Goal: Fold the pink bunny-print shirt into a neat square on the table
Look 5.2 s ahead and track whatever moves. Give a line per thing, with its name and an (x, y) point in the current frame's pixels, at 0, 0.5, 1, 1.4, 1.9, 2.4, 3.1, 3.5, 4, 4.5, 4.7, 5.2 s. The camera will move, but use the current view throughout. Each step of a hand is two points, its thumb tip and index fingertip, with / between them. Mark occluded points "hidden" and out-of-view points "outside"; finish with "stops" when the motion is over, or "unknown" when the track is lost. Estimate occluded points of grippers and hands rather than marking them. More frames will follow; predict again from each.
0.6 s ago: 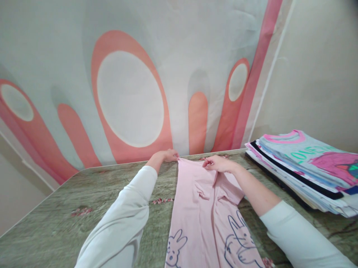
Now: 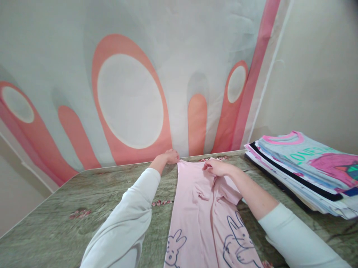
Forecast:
left hand: (179, 161)/(178, 161) (181, 173)/(183, 168) (183, 179)/(183, 174) (189, 184)/(184, 172) (190, 185)/(183, 172) (187, 183)/(181, 172) (186, 182)/(180, 171) unknown
right hand: (210, 171)/(204, 170) (211, 172)/(205, 170) (181, 159)/(181, 160) (179, 160)/(181, 161) (179, 164)/(176, 162) (189, 163)/(187, 163) (186, 169)/(182, 166) (201, 170)/(200, 167) (207, 167)/(207, 167) (193, 205)/(191, 208) (194, 206)/(195, 209) (195, 222)/(188, 226)

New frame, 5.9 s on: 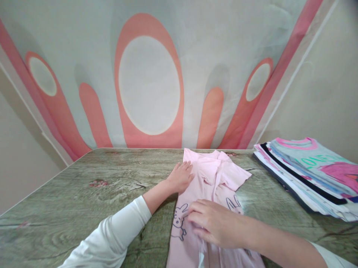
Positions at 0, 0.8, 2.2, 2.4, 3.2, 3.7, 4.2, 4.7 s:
pink bunny-print shirt: (209, 204) (205, 197) (205, 199) (205, 201) (203, 195) (207, 206) (202, 204) (203, 201)
left hand: (194, 175)/(193, 166) (190, 173)/(191, 169) (197, 202)/(198, 187) (201, 209)/(200, 189) (206, 229)/(202, 193) (192, 199)/(193, 181) (193, 165)/(184, 154) (214, 169)/(213, 162)
right hand: (197, 235)/(190, 229) (206, 215)/(204, 220) (210, 262)/(211, 262) outside/(213, 267) (192, 182)/(190, 170) (208, 177)/(202, 167) (207, 181)/(203, 169) (224, 167)/(228, 168)

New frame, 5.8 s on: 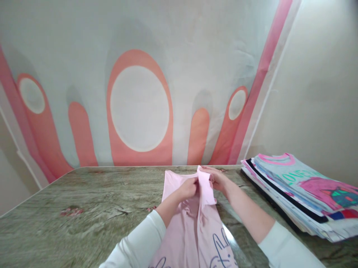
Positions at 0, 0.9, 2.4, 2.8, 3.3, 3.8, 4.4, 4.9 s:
pink bunny-print shirt: (189, 227) (190, 225) (192, 226) (192, 227) (192, 228) (192, 229) (192, 234) (192, 233)
left hand: (200, 184)/(204, 178) (178, 182)/(184, 177) (213, 209)/(210, 192) (217, 214)/(211, 193) (208, 200)/(206, 191) (178, 180)/(176, 180) (191, 187)/(193, 182) (203, 204)/(201, 188)
right hand: (200, 171)/(199, 171) (207, 173)/(201, 167) (201, 171)/(200, 170) (202, 172)/(200, 167) (204, 182)/(200, 178) (206, 183)/(200, 175) (204, 182)/(199, 177) (204, 178)/(203, 170)

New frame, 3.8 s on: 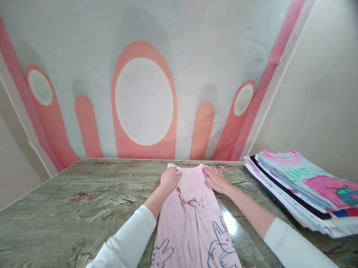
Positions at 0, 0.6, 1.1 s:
left hand: (180, 173)/(178, 173) (193, 180)/(195, 175) (204, 197)/(203, 182)

